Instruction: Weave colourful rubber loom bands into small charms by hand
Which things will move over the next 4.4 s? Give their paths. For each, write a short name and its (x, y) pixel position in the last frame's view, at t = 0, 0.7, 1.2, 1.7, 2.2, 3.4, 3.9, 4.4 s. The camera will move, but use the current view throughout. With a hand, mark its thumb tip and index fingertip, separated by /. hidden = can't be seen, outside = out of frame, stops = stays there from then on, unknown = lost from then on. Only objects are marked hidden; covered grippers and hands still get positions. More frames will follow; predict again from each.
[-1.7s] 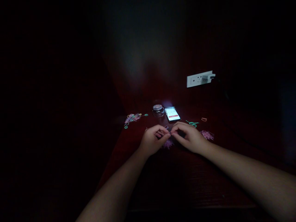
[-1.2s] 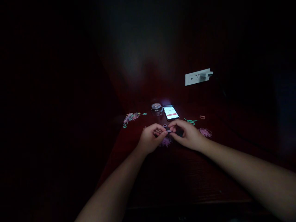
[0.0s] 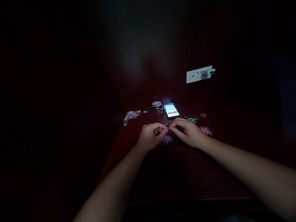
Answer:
purple loom band: (168, 129) (169, 129) (168, 131) (165, 133) (168, 133) (166, 136) hidden hidden
left hand: (167, 131)/(167, 130) (166, 130)/(166, 131) (165, 132)/(165, 133) (162, 133)/(163, 133) (165, 132)/(165, 133) (163, 135)/(165, 135) (157, 127)/(161, 128) (154, 134)/(158, 127)
right hand: (171, 129)/(170, 130) (172, 130)/(171, 128) (172, 130)/(171, 132) (174, 129)/(173, 131) (172, 133)/(171, 134) (170, 138)/(170, 139) (175, 124)/(174, 127) (189, 111)/(185, 110)

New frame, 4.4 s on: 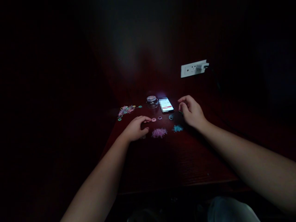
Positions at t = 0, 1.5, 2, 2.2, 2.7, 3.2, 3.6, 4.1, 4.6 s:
left hand: (148, 128)/(152, 120) (153, 130)/(152, 131) (150, 127)/(151, 126) (143, 137)/(147, 137) (145, 143)/(147, 143) (155, 129)/(155, 130) (151, 127)/(153, 127) (151, 136)/(151, 137) (150, 129)/(150, 131)
right hand: (182, 104)/(178, 103) (177, 108)/(175, 106) (176, 109)/(174, 108) (175, 111)/(173, 109) (174, 112)/(172, 110) (171, 115)/(169, 113) (170, 117)/(168, 117) (167, 125)/(166, 128) (167, 125)/(165, 127)

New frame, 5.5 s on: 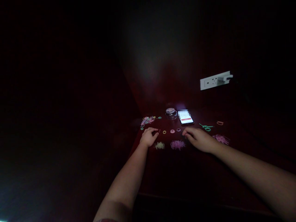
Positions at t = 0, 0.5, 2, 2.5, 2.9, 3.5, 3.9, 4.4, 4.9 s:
pink loom band: (160, 131) (160, 131) (180, 138) stops
left hand: (158, 133)/(158, 130) (158, 131)/(159, 132) (176, 139)/(176, 140) (180, 141)/(181, 139) (180, 140)/(181, 138) (179, 138)/(181, 138) (178, 139)/(179, 138) stops
right hand: (186, 135)/(183, 136) (187, 134)/(184, 136) (183, 137)/(184, 140) (184, 138)/(185, 141) (184, 138)/(185, 141) (183, 138)/(183, 139) (183, 138)/(183, 139) (185, 138)/(184, 139) (182, 142)/(179, 135)

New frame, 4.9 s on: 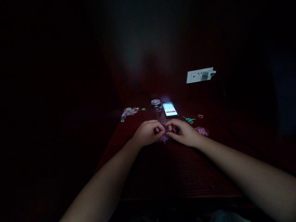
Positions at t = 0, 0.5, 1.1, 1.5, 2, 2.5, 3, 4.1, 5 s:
pink loom band: (166, 131) (166, 130) (206, 121) (204, 129) hidden hidden hidden hidden hidden
left hand: (162, 132)/(164, 132) (163, 132)/(164, 132) (161, 130)/(161, 130) (160, 130)/(160, 130) (161, 130)/(160, 130) (161, 130)/(162, 130) (161, 129)/(161, 130) (140, 124)/(139, 120) (142, 117)/(134, 114)
right hand: (168, 135)/(165, 128) (169, 131)/(169, 133) (209, 123)/(213, 124) (207, 128)/(209, 129) (194, 131)/(197, 124) (195, 128)/(197, 124) (192, 134)/(190, 134) (202, 120)/(201, 121) (203, 118)/(203, 121)

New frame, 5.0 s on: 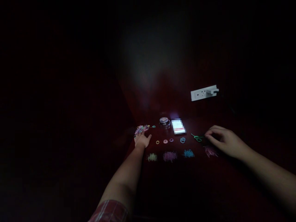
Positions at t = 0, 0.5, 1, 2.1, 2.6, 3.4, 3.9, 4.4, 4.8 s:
pale blue loom band: hidden hidden (139, 132) (176, 141) (177, 142) (177, 144) (177, 145) stops
left hand: (151, 135)/(145, 131) (151, 134)/(144, 131) (141, 134)/(141, 133) (173, 143)/(174, 143) (174, 143)/(174, 143) (174, 145)/(175, 145) (176, 146)/(176, 146) stops
right hand: (206, 136)/(207, 139) (208, 134)/(208, 137) (210, 133)/(210, 137) (181, 145)/(177, 142) (181, 144)/(180, 145) (181, 145)/(180, 146) (181, 146)/(180, 147) stops

